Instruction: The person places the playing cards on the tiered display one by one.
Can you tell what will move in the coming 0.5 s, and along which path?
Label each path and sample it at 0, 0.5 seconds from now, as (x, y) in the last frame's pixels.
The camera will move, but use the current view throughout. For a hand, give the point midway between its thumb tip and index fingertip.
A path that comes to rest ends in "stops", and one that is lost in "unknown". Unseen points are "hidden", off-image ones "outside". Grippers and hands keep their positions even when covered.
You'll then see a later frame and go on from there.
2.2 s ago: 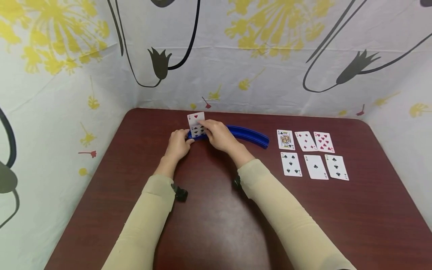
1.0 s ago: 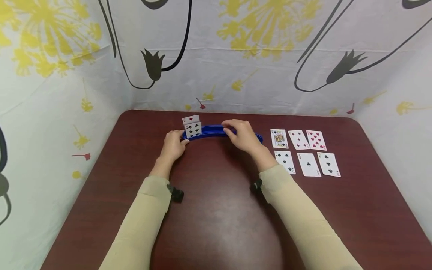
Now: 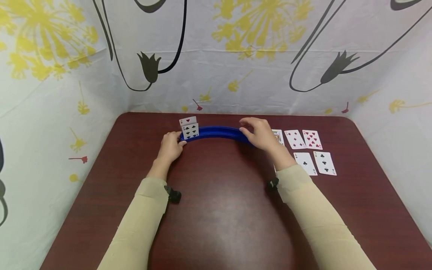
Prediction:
right hand: (243, 125) (253, 125)

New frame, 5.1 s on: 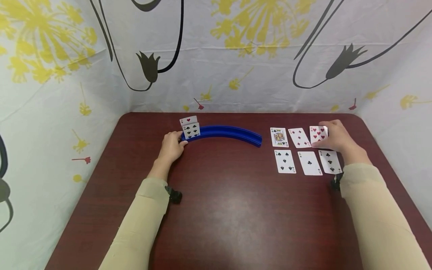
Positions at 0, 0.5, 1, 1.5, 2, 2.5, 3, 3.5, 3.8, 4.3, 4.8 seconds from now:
eight of hearts playing card: (319, 136) (322, 137) (323, 136) (325, 130) (316, 125) (306, 122) (294, 119) (283, 117) (276, 116) (266, 115) (254, 115)
right hand: (321, 133) (327, 132) (332, 128) (334, 122) (326, 118) (315, 115) (303, 111) (291, 109) (285, 109) (275, 108) (263, 109)

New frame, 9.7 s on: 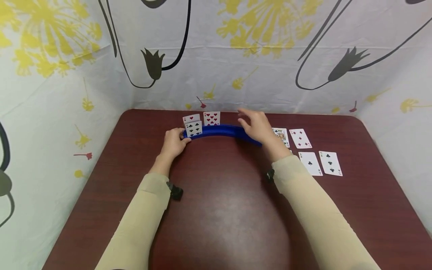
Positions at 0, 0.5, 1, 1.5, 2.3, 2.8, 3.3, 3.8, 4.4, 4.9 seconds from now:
right hand: (241, 114) (257, 117) (267, 119) (276, 122) (289, 125) (296, 128) (305, 132) (314, 139) (322, 146) (330, 157)

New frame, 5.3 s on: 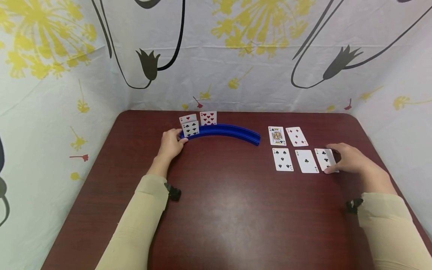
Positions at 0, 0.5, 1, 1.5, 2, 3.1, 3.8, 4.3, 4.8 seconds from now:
three of clubs playing card: (326, 160) (325, 159) (329, 158) (332, 153) (325, 141) (303, 135) (284, 130) (275, 128) (266, 127)
right hand: (330, 159) (329, 158) (335, 153) (341, 144) (339, 135) (314, 127) (296, 125) (286, 124) (276, 123)

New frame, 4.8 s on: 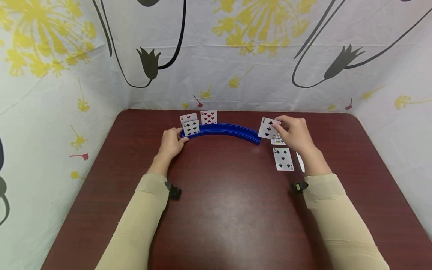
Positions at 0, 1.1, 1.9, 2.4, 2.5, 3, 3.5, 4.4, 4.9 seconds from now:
three of clubs playing card: (269, 128) (247, 127) (234, 127) (225, 126) (223, 126) (216, 126) (211, 125) stops
right hand: (277, 123) (255, 120) (240, 121) (231, 121) (230, 121) (223, 120) (217, 120) (217, 121) (226, 124)

